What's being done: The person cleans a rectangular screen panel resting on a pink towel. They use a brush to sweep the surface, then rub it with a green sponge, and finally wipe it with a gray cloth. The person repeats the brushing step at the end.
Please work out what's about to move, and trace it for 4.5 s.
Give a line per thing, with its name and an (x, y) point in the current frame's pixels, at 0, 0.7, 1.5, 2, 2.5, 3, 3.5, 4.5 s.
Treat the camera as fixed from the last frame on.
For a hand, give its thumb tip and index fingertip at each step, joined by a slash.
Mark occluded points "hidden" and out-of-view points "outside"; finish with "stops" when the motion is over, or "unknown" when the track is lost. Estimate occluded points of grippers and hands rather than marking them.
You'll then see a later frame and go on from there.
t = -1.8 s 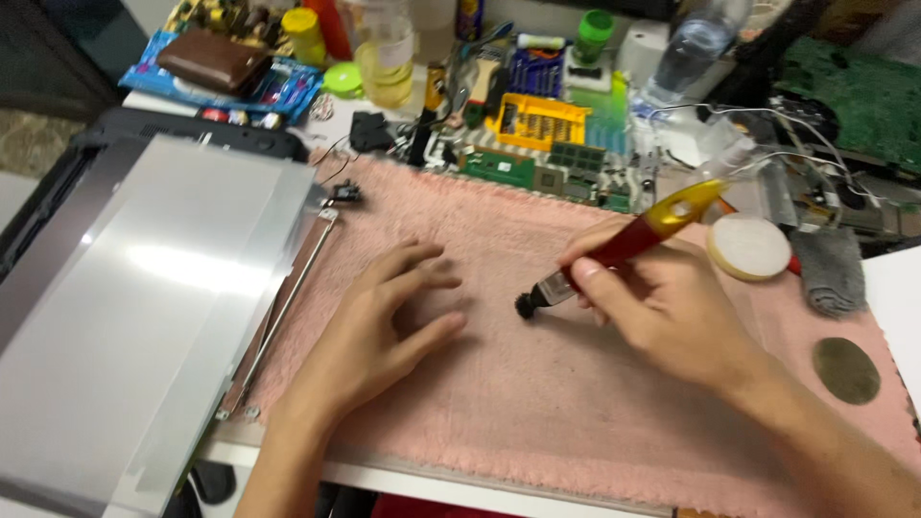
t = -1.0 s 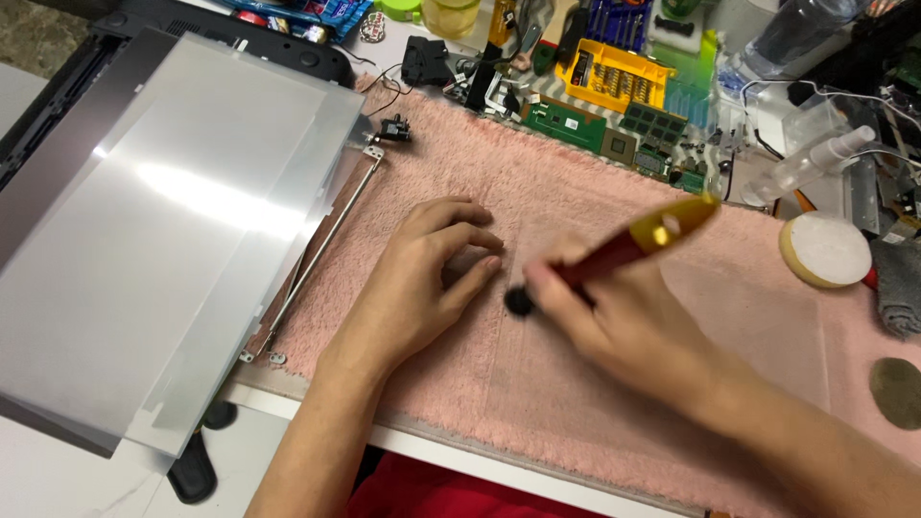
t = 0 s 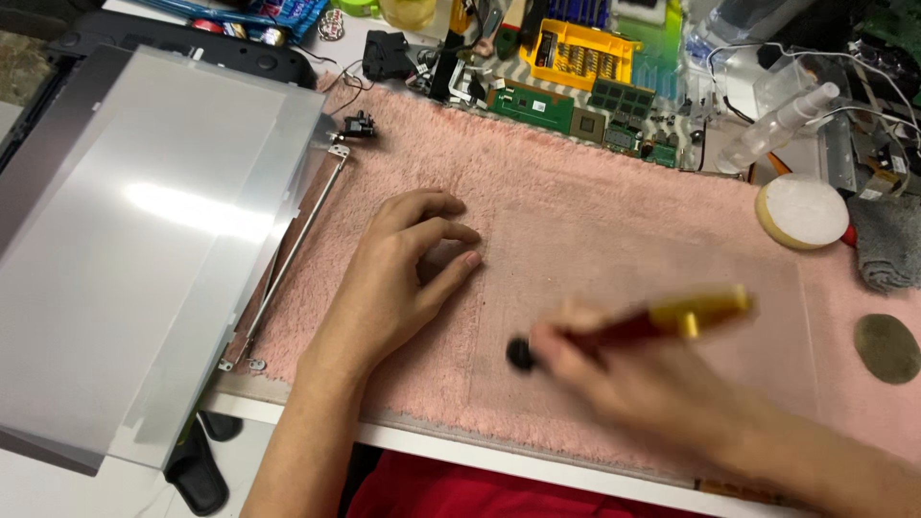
red and gold paintbrush: (622, 332) (640, 185) (661, 207) (661, 285) (697, 387) (725, 184) (754, 344) (801, 199)
right hand: (538, 343)/(545, 362) (576, 203)/(581, 238) (599, 224)/(600, 259) (605, 300)/(611, 324) (627, 377)/(635, 388) (666, 201)/(657, 234) (676, 348)/(671, 368) (739, 209)/(735, 253)

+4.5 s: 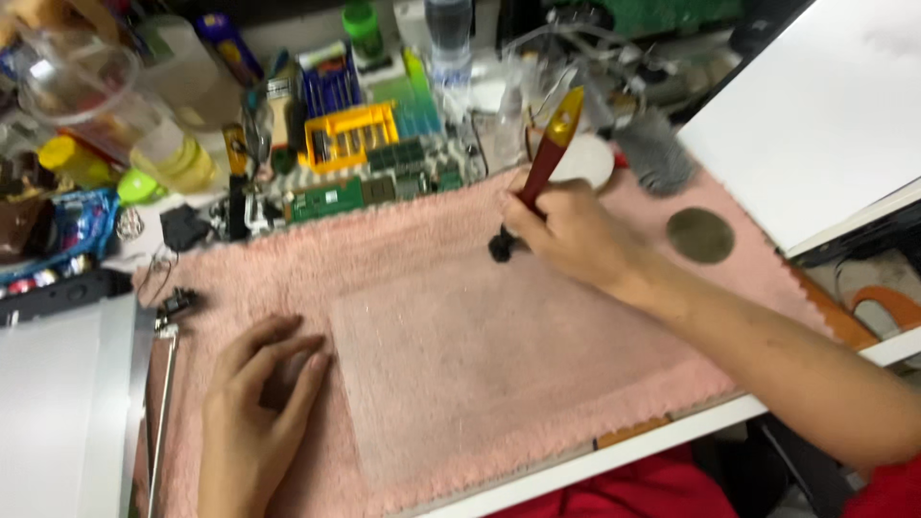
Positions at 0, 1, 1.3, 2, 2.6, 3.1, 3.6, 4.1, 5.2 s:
red and gold paintbrush: (537, 177) (622, 276) (657, 294) (740, 312) (753, 281) (669, 164) (449, 220) (461, 225) (358, 276)
left hand: (318, 361)/(319, 344) (319, 365)/(322, 349) (321, 365)/(321, 349) (321, 366)/(320, 347) (322, 361)/(319, 344) (328, 366)/(323, 344) (343, 371)/(326, 347) stops
right hand: (500, 208)/(522, 240) (579, 288)/(612, 327) (607, 308)/(631, 343) (669, 321)/(673, 349) (678, 285)/(685, 314) (624, 178)/(621, 194) (387, 262)/(405, 284) (429, 258)/(438, 273) (329, 314)/(341, 325)

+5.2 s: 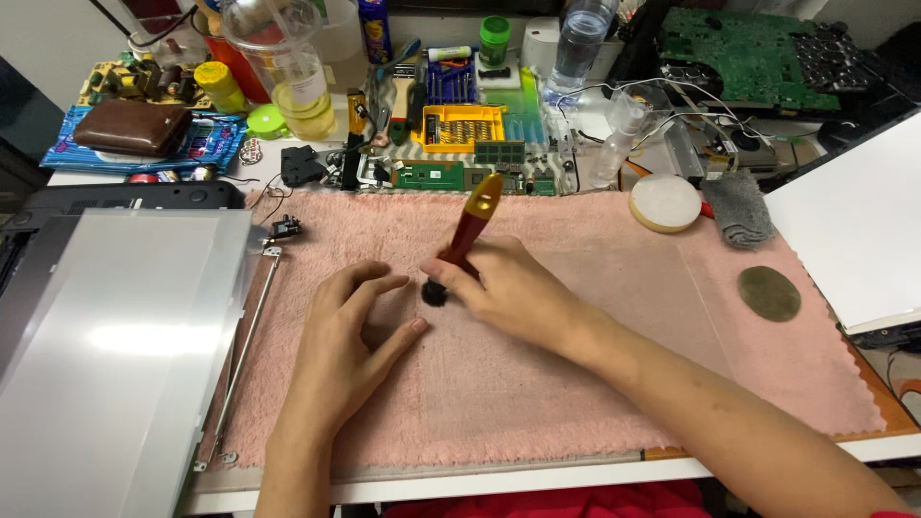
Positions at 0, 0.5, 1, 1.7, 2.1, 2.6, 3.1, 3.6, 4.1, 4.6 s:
red and gold paintbrush: (462, 242) (741, 234) (633, 240) (756, 259) (702, 273) (554, 300) (832, 299) (490, 352) (883, 346) (517, 378)
left hand: (423, 326)/(408, 281) (419, 329)/(409, 290) (407, 315)/(409, 290) (412, 324)/(407, 293) (413, 318)/(412, 293) (416, 324)/(409, 292) (418, 327)/(410, 294) (419, 323)/(409, 293) stops
right hand: (432, 268)/(430, 283) (686, 253)/(675, 265) (582, 263)/(575, 284) (690, 275)/(679, 289) (643, 290)/(639, 309) (515, 318)/(509, 335) (750, 311)/(742, 319) (452, 368)/(447, 374) (793, 353)/(818, 406) (478, 399)/(473, 410)

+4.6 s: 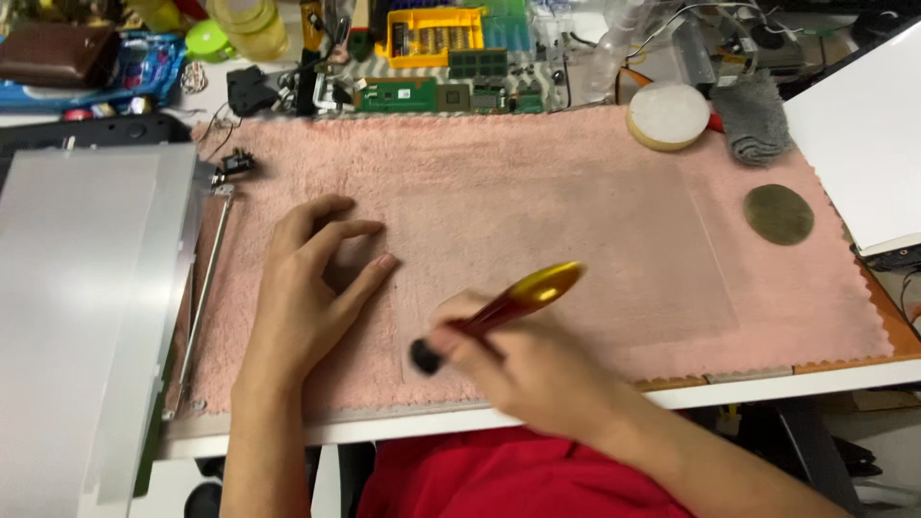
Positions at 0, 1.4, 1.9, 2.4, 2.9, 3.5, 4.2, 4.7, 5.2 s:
red and gold paintbrush: (492, 317) (425, 135) (444, 135) (439, 184) (455, 221) (457, 268) (497, 297) (537, 301) (518, 218)
right hand: (448, 341)/(447, 351) (390, 187)/(396, 186) (407, 201)/(414, 201) (390, 235)/(393, 237) (410, 264)/(420, 268) (411, 310)/(423, 312) (442, 331)/(454, 331) (480, 339)/(498, 339) (460, 273)/(456, 278)

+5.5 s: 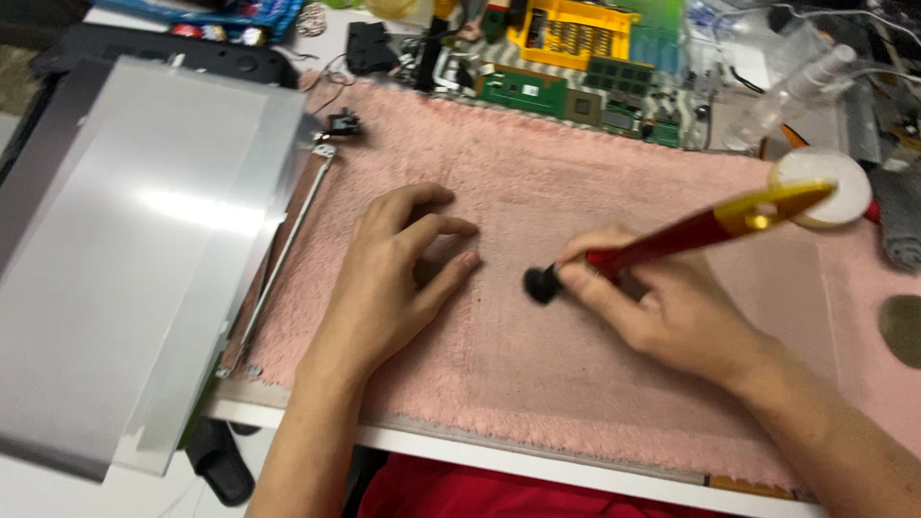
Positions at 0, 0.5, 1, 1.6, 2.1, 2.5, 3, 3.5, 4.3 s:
red and gold paintbrush: (669, 242) (681, 201) (645, 193) (672, 214) (685, 266) (676, 280) (693, 366) (769, 351) (754, 352)
right hand: (572, 284)/(560, 280) (585, 261)/(574, 267) (570, 228)/(557, 237) (604, 244)/(589, 247) (615, 296)/(602, 300) (612, 311)/(608, 323) (603, 379)/(596, 386) (652, 372)/(648, 361) (645, 352)/(636, 347)

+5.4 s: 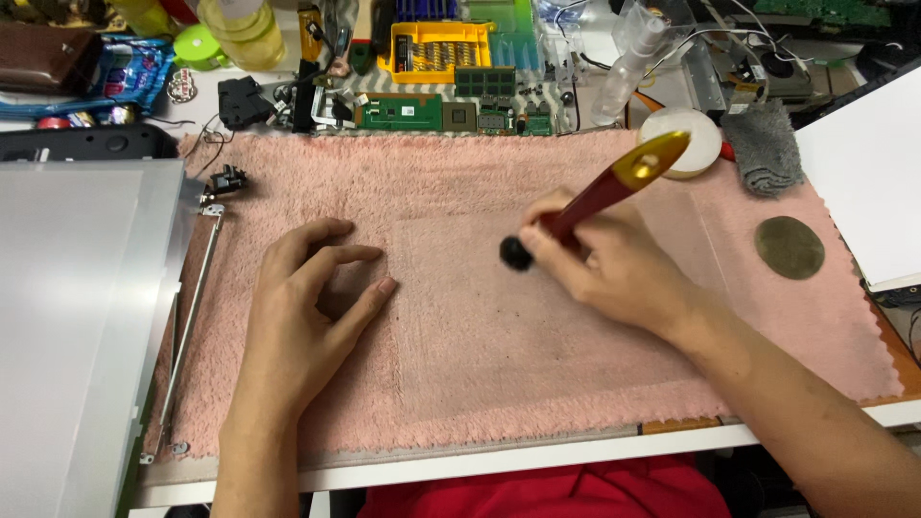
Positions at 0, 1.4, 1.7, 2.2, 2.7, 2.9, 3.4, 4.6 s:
red and gold paintbrush: (587, 203) (616, 162) (623, 180) (638, 193) (644, 233) (639, 271) (644, 299) (689, 300)
right hand: (529, 241)/(524, 247) (569, 202)/(566, 217) (573, 206)/(567, 212) (584, 237)/(583, 249) (584, 281)/(583, 292) (577, 296)/(566, 293) (593, 324)/(593, 333) (621, 327)/(608, 321)

